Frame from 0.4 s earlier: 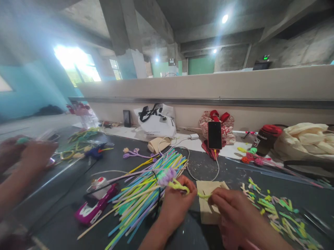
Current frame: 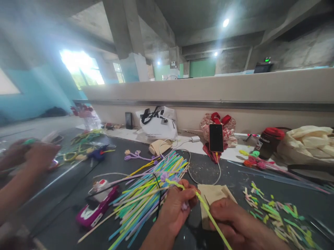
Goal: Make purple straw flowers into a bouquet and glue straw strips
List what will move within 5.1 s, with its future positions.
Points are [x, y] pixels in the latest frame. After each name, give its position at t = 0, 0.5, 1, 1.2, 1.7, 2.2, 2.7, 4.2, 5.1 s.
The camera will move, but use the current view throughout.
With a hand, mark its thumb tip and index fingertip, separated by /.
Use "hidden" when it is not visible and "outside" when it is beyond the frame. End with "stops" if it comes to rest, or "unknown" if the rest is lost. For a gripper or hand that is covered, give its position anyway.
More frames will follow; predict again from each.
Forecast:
purple pipe-cleaner flower bunch with yellow-green stems: [187, 189] [188, 192] [191, 192] [190, 189] [190, 188] [194, 188] [193, 191] [197, 195] [196, 217]
left hand: [195, 193]/[186, 191] [202, 199]/[192, 194] [194, 185]/[199, 195] [200, 194]/[200, 197] [200, 193]/[201, 197] [201, 196]/[203, 195] [199, 193]/[201, 193] [197, 190]/[195, 190] [176, 222]/[176, 232]
right hand: [210, 209]/[216, 229] [210, 210]/[207, 210] [213, 208]/[214, 215] [215, 207]/[213, 211] [212, 202]/[218, 221] [207, 209]/[212, 226] [205, 211]/[209, 225] [203, 202]/[209, 220] [214, 227]/[218, 245]

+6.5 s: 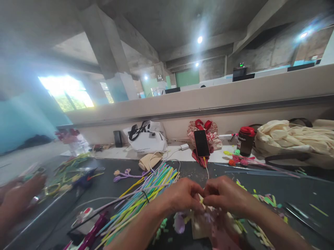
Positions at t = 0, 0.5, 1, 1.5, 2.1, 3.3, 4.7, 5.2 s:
purple pipe-cleaner flower bunch with yellow-green stems: [194, 212] [202, 214] [192, 194] [194, 197] [189, 202] [186, 203] [198, 202] [183, 203]
left hand: [203, 216]/[206, 204] [210, 211]/[212, 214] [194, 183]/[197, 185] [197, 187]/[199, 196] [194, 188]/[200, 201] [193, 189]/[198, 200] [203, 195]/[205, 205] [185, 180]/[191, 188]
right hand: [209, 201]/[209, 204] [217, 200]/[212, 203] [210, 171]/[209, 173] [194, 178]/[197, 183] [199, 189]/[192, 186] [203, 189]/[195, 189] [203, 189]/[210, 200] [198, 181]/[194, 184]

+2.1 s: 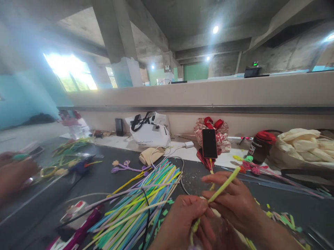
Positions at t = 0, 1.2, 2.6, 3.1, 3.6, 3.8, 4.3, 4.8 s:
purple pipe-cleaner flower bunch with yellow-green stems: [200, 217] [196, 217] [210, 218] [192, 217] [195, 219] [190, 218] [174, 213] [182, 226]
left hand: [207, 200]/[213, 217] [206, 201]/[210, 215] [218, 211]/[219, 223] [196, 189]/[202, 198] [196, 192]/[203, 203] [192, 190]/[199, 201] [176, 187]/[180, 196] [183, 201]/[190, 216]
right hand: [212, 202]/[205, 197] [218, 203]/[208, 202] [217, 202]/[225, 218] [214, 193]/[205, 193] [205, 213]/[209, 221] [222, 192]/[223, 197] [250, 166]/[250, 167] [213, 210]/[203, 205]

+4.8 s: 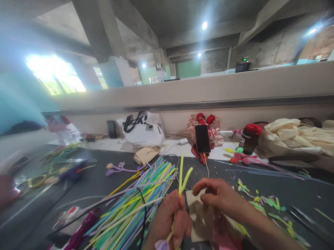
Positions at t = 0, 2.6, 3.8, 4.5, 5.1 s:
purple pipe-cleaner flower bunch with yellow-green stems: [175, 218] [189, 227] [199, 207] [195, 210] [200, 207]
left hand: [176, 195]/[182, 209] [194, 204]/[202, 215] [203, 209]/[205, 219] [198, 208]/[197, 221] [204, 198]/[207, 212]

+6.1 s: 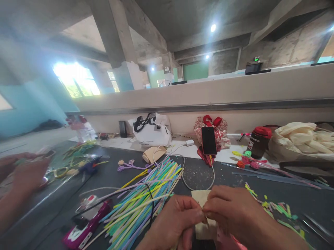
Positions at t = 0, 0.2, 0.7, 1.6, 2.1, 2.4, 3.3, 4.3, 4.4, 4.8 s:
purple pipe-cleaner flower bunch with yellow-green stems: [197, 219] [202, 218] [207, 215] [213, 206] [208, 202] [197, 216] [207, 209] [213, 202] [212, 201] [211, 210]
left hand: [204, 215]/[202, 226] [206, 213]/[207, 226] [217, 210]/[213, 218] [220, 206]/[215, 217] [216, 192]/[213, 201] [211, 206]/[215, 215] [212, 204]/[212, 212] [222, 198]/[220, 212] [221, 200]/[221, 210] [219, 208]/[217, 219]
right hand: [212, 216]/[211, 223] [213, 208]/[220, 223] [216, 202]/[225, 216] [217, 193]/[231, 203] [217, 195]/[213, 188] [219, 199]/[207, 197] [218, 189]/[214, 200] [223, 196]/[220, 197] [228, 199]/[216, 177] [219, 208]/[214, 207]

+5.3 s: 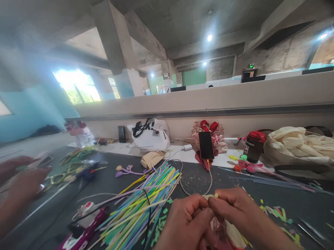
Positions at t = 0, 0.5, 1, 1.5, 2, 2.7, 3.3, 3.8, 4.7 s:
purple pipe-cleaner flower bunch with yellow-green stems: [209, 212] [209, 213] [210, 210] [207, 210] [208, 211] [212, 210] [205, 205] [178, 213] [192, 217]
left hand: [215, 207]/[215, 222] [215, 210]/[213, 223] [217, 204]/[215, 218] [215, 204]/[210, 214] [214, 207]/[215, 218] [215, 206]/[218, 219] [210, 197]/[210, 206] [207, 213]/[209, 224] unknown
right hand: [211, 198]/[225, 222] [218, 209]/[218, 218] [215, 199]/[228, 211] [218, 206]/[212, 207] [211, 196]/[224, 214] [215, 198]/[224, 209] [214, 200]/[210, 202] [211, 203]/[231, 222] [220, 209]/[236, 231]

